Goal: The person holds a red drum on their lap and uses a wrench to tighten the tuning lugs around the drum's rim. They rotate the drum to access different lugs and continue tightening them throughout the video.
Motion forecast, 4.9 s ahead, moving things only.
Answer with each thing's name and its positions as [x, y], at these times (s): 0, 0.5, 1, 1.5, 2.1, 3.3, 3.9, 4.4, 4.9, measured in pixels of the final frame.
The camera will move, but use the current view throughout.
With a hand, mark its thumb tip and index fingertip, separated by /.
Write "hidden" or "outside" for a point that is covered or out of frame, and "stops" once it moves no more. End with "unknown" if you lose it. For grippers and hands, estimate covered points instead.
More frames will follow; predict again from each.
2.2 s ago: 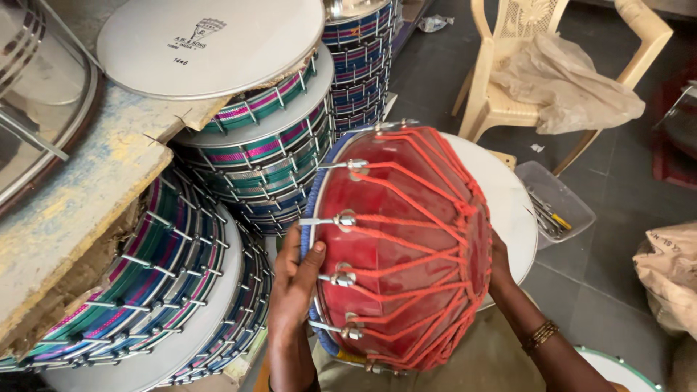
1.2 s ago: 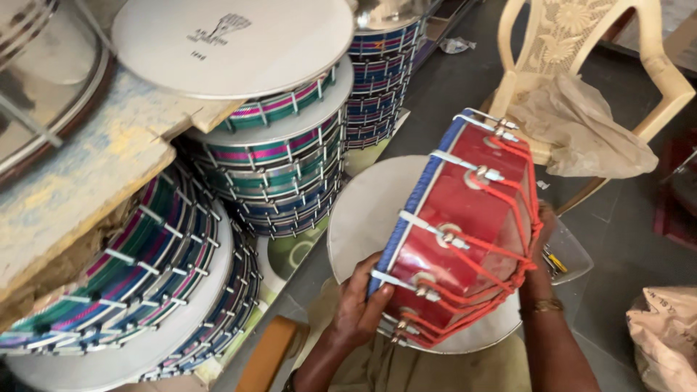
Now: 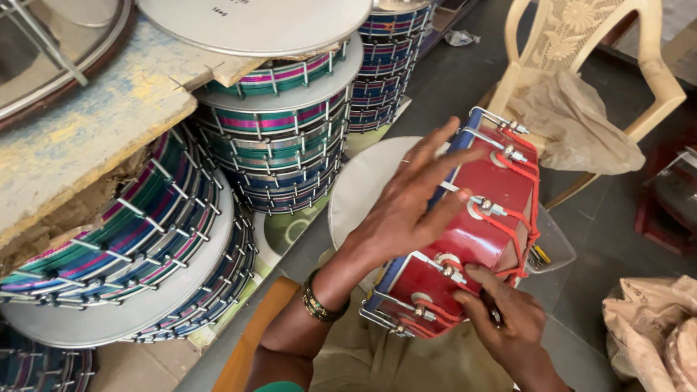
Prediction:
red drum with blue rim and orange cords: [460, 226] [470, 226] [461, 222] [466, 225] [466, 246] [472, 285] [450, 300] [446, 294] [451, 304]
metal open-end wrench: [494, 314] [515, 293] [531, 282] [534, 306] [554, 362] outside outside outside outside
left hand: [462, 198]/[475, 154] [458, 189]/[458, 185] [468, 186]/[467, 179] [472, 194]/[470, 187] [474, 234]/[469, 224] [492, 248]/[493, 243] [460, 342]/[460, 318] [448, 334]/[442, 314] [437, 353]/[439, 324]
right hand: [458, 292]/[473, 268] [481, 274]/[490, 250] [526, 278]/[520, 268] [516, 296]/[518, 281] [575, 338]/[589, 322] outside outside outside outside/[558, 381]

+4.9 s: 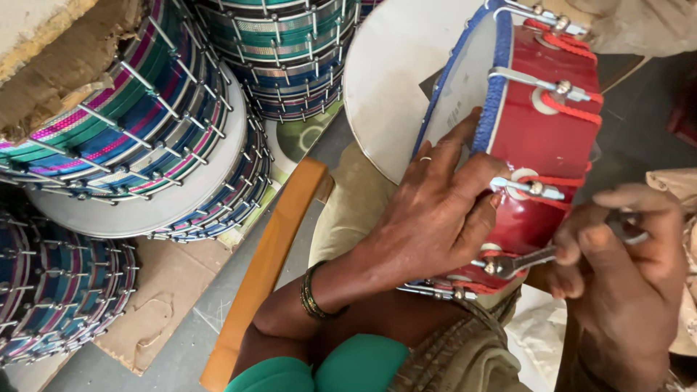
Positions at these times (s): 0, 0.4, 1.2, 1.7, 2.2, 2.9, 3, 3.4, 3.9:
red drum with blue rim and orange cords: [512, 147] [505, 142] [500, 140] [494, 142] [491, 144] [493, 143] [488, 147] [492, 148] [487, 152]
metal open-end wrench: [566, 249] [550, 305] [564, 274] [533, 310] [571, 273] [560, 253] [564, 264] [530, 318] [568, 268]
left hand: [488, 202]/[495, 168] [477, 196]/[490, 167] [468, 196]/[485, 162] [470, 194]/[489, 160] [467, 198]/[485, 163] [470, 201]/[487, 167] [469, 202]/[487, 170] [473, 200]/[491, 166] [472, 208]/[492, 173]
right hand: [604, 245]/[613, 231] [555, 351]/[551, 330] [558, 270]/[560, 249] [530, 340]/[533, 316] [590, 276]/[604, 265] [585, 241]/[602, 238] [591, 250]/[600, 253] [520, 332]/[532, 329] [579, 244]/[596, 241]

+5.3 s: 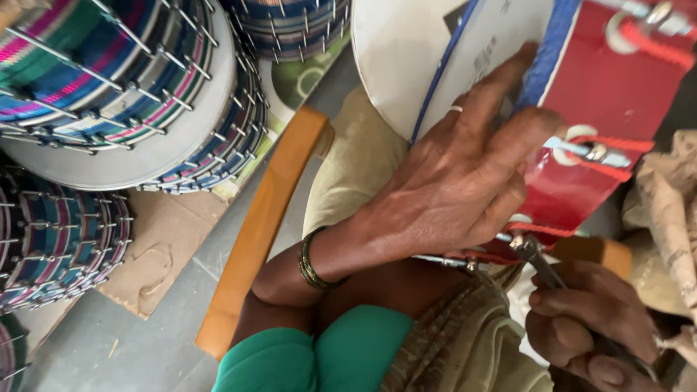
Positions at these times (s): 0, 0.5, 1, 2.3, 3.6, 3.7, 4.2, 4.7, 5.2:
red drum with blue rim and orange cords: [555, 109] [543, 141] [554, 142] [537, 126] [537, 112] [540, 112] [532, 119] stops
metal open-end wrench: [572, 307] [574, 290] [608, 289] [568, 273] [646, 188] [648, 195] [633, 297] [632, 208] [637, 268]
left hand: [505, 164]/[544, 131] [497, 178]/[548, 145] [499, 176]/[549, 144] [510, 159]/[549, 131] [505, 171]/[542, 136] [503, 176]/[538, 141] [511, 238]/[501, 228] [490, 208]/[490, 194] [507, 200]/[500, 198]
right hand: [603, 360]/[554, 297] [541, 340]/[543, 306] [560, 315]/[567, 299] [589, 289]/[567, 283] [681, 246]/[627, 235] [671, 256]/[622, 234] [620, 324]/[607, 297] [609, 232]/[613, 225] [610, 276]/[618, 291]

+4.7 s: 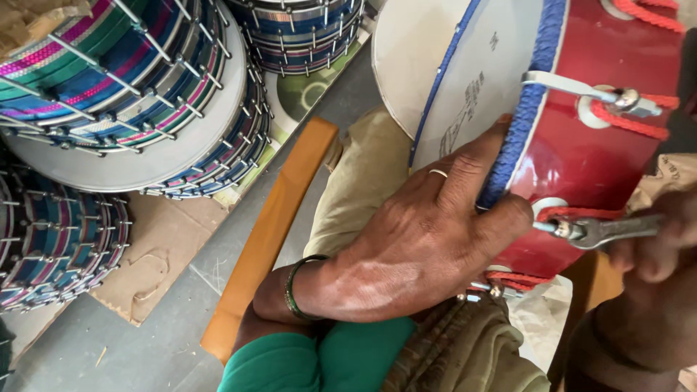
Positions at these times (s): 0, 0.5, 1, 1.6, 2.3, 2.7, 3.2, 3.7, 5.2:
red drum with blue rim and orange cords: [550, 131] [549, 133] [572, 129] [568, 127] [569, 128] [570, 129] [593, 123] [602, 126] [603, 116]
metal open-end wrench: [637, 228] [644, 285] [650, 218] [643, 243] [652, 185] [678, 163] [660, 263] [673, 217] [680, 159]
left hand: [506, 220]/[506, 206] [523, 213]/[516, 210] [507, 219]/[522, 210] [513, 214]/[527, 201] [510, 215]/[533, 198] [512, 211]/[537, 194] [528, 213]/[548, 205] [532, 209]/[549, 196] [542, 196]/[615, 147]
right hand: [613, 251]/[618, 244] [617, 292]/[624, 308] outside/[683, 258] [670, 256]/[638, 281] outside/[690, 203] outside outside/[657, 296] outside outside

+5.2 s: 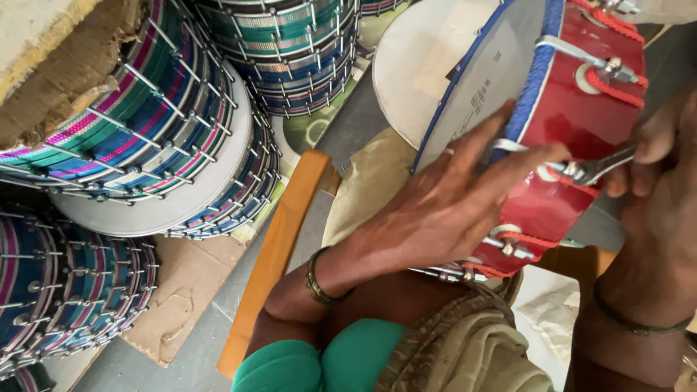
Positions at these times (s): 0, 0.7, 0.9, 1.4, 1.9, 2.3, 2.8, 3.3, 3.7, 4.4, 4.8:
red drum with blue rim and orange cords: [530, 131] [522, 126] [521, 125] [507, 143] [514, 136] [513, 137] [508, 140] [506, 142] [499, 140] [496, 139] [488, 138]
metal open-end wrench: [623, 158] [615, 109] [629, 85] [627, 93] [638, 175] [609, 172] [654, 170] [608, 157] [635, 171] [627, 123] [662, 183]
left hand: [495, 201]/[542, 155] [463, 286]/[466, 260] [463, 273]/[458, 251] [604, 28]/outside [587, 63]/[588, 3] [577, 62]/outside [572, 70]/[575, 11] [561, 72]/[566, 23] [557, 75]/[564, 20] [548, 73]/[555, 21] [513, 59]/[515, 17]
right hand: [692, 109]/[656, 160] [689, 29]/[645, 94] [655, 18]/[646, 31] [646, 33]/[649, 27] outside/[647, 199] [685, 175]/[626, 197] [695, 145]/[630, 176] [685, 133]/[622, 172] outside/[656, 190] [660, 108]/[623, 152] outside/[692, 178]

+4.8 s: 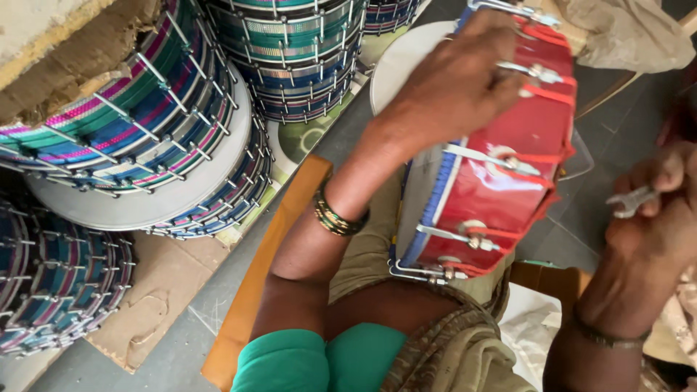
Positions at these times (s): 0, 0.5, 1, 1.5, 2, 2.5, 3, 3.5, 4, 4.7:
red drum with blue rim and orange cords: [488, 147] [466, 147] [473, 151] [547, 138] [512, 157] [513, 147] stops
metal open-end wrench: [643, 197] hidden hidden hidden hidden [604, 278] [533, 289] [567, 246] [543, 276] [530, 283]
left hand: [514, 75]/[516, 38] [464, 78]/[454, 46] [486, 83]/[473, 65] [512, 220]/[485, 208] [484, 247]/[459, 230] [487, 252]/[465, 234] [486, 247]/[459, 235] [482, 246]/[458, 237] [480, 245]/[456, 234] [477, 244]/[455, 238]
right hand: [685, 159]/[668, 193] [538, 157]/[536, 158] [508, 159]/[508, 160] [544, 142]/[547, 143] [607, 125]/[613, 127] outside/[691, 216] [578, 347]/[534, 303] [615, 250]/[591, 223] [565, 272]/[587, 263] [554, 300]/[571, 282]

